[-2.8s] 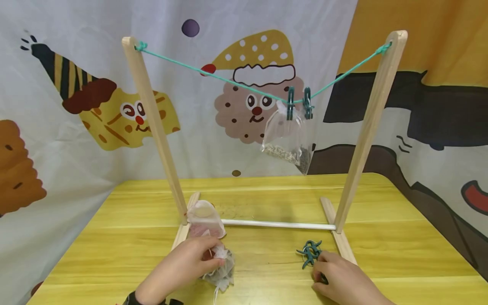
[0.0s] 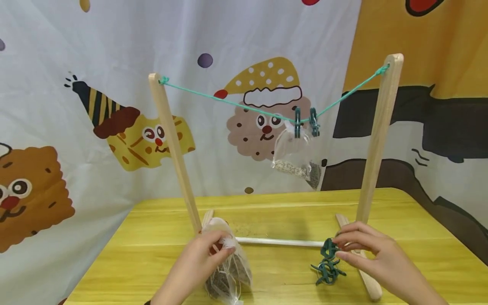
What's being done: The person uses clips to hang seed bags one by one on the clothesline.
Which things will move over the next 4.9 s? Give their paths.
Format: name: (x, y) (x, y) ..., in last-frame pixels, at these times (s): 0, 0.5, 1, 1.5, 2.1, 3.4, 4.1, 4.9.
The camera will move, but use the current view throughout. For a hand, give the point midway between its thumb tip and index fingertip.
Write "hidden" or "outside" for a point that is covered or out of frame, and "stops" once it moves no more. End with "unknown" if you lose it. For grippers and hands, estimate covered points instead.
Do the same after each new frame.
mesh bag of brown seeds: (237, 263) (250, 211) (256, 177) (269, 159) (267, 154) (270, 160) (272, 163) (276, 163)
dark green clip: (329, 249) (323, 195) (321, 135) (297, 110) (282, 114) (275, 124) (275, 128) (278, 114)
left hand: (238, 249) (250, 192) (257, 156) (271, 129) (275, 122) (277, 128) (278, 132) (277, 140)
right hand: (340, 250) (339, 197) (339, 131) (313, 100) (293, 102) (284, 110) (283, 117) (290, 136)

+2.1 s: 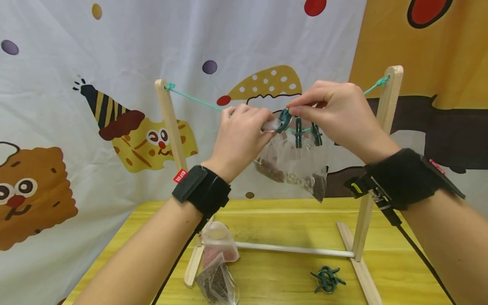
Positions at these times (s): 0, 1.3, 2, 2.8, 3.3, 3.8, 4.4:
mesh bag of brown seeds: (269, 159) (272, 165) (274, 168) (278, 168) (274, 159) stops
dark green clip: (284, 120) (277, 130) (278, 133) (281, 120) stops
left hand: (277, 128) (280, 134) (280, 138) (279, 146) (271, 163) (251, 181) (234, 206)
right hand: (295, 110) (286, 117) (286, 124) (291, 142) (310, 161) (339, 192) (337, 231)

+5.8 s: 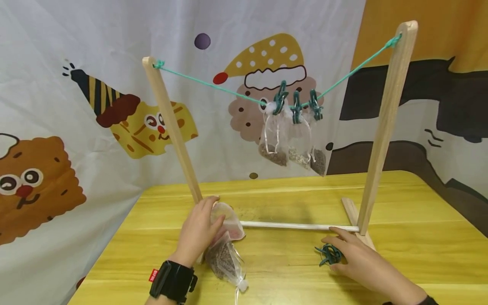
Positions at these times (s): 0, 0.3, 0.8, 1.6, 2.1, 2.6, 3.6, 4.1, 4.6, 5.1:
mesh bag of pink seeds: (229, 223) (229, 223) (229, 223) (227, 226) (222, 220) (223, 217) (221, 224) (212, 221) (215, 219) (221, 200)
dark green clip: (329, 253) (329, 254) (330, 257) (328, 247) (330, 248) (333, 245) (333, 236) (333, 229) (339, 221) (361, 179)
left hand: (223, 208) (224, 209) (224, 213) (218, 217) (215, 211) (215, 210) (213, 214) (205, 208) (207, 203) (224, 174)
right hand: (328, 255) (330, 260) (333, 262) (327, 251) (332, 252) (337, 255) (335, 237) (339, 228) (347, 211) (371, 173)

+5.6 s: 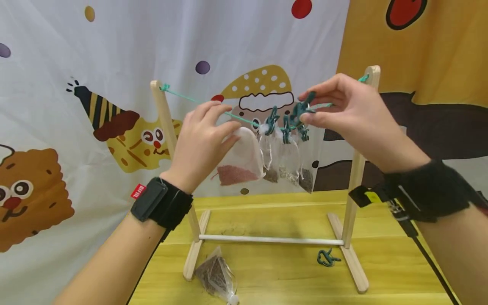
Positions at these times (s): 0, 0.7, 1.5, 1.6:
dark green clip: (300, 113) (255, 109) (246, 115) (244, 117)
left hand: (241, 132) (245, 122) (245, 117) (245, 116)
right hand: (311, 109) (264, 99) (251, 105) (249, 108)

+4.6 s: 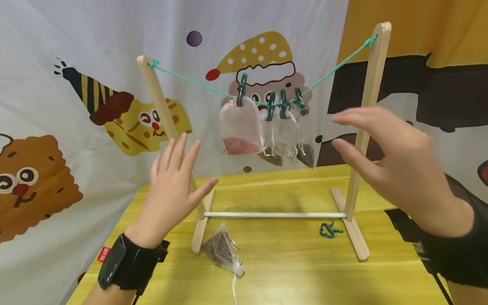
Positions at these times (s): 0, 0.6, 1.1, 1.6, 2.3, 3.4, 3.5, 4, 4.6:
mesh bag of dark seeds: (223, 250) (223, 250) (223, 250) (223, 250) (223, 250) (228, 244) (229, 245) (226, 239) (217, 235)
dark green clip: (330, 230) (330, 230) (330, 230) (330, 230) (330, 231) (327, 230) (327, 230) (321, 208) (321, 199)
left hand: (210, 163) (217, 204) (225, 225) (228, 240) (236, 260) (236, 268) (235, 266) (226, 237) (215, 225)
right hand: (344, 140) (366, 184) (352, 203) (335, 221) (331, 234) (337, 236) (336, 235) (326, 211) (332, 203)

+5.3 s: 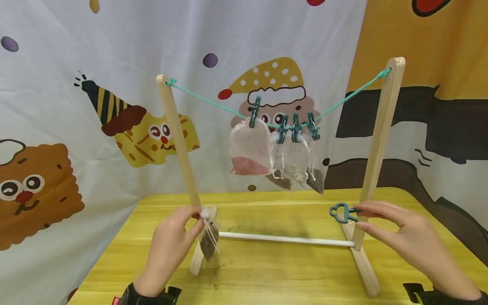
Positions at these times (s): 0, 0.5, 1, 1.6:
mesh bag of dark seeds: (209, 236) (219, 200) (220, 172) hidden
dark green clip: (343, 213) (336, 171) (301, 107) hidden
left hand: (206, 218) (214, 178) (217, 145) unknown
right hand: (360, 218) (354, 171) (319, 106) unknown

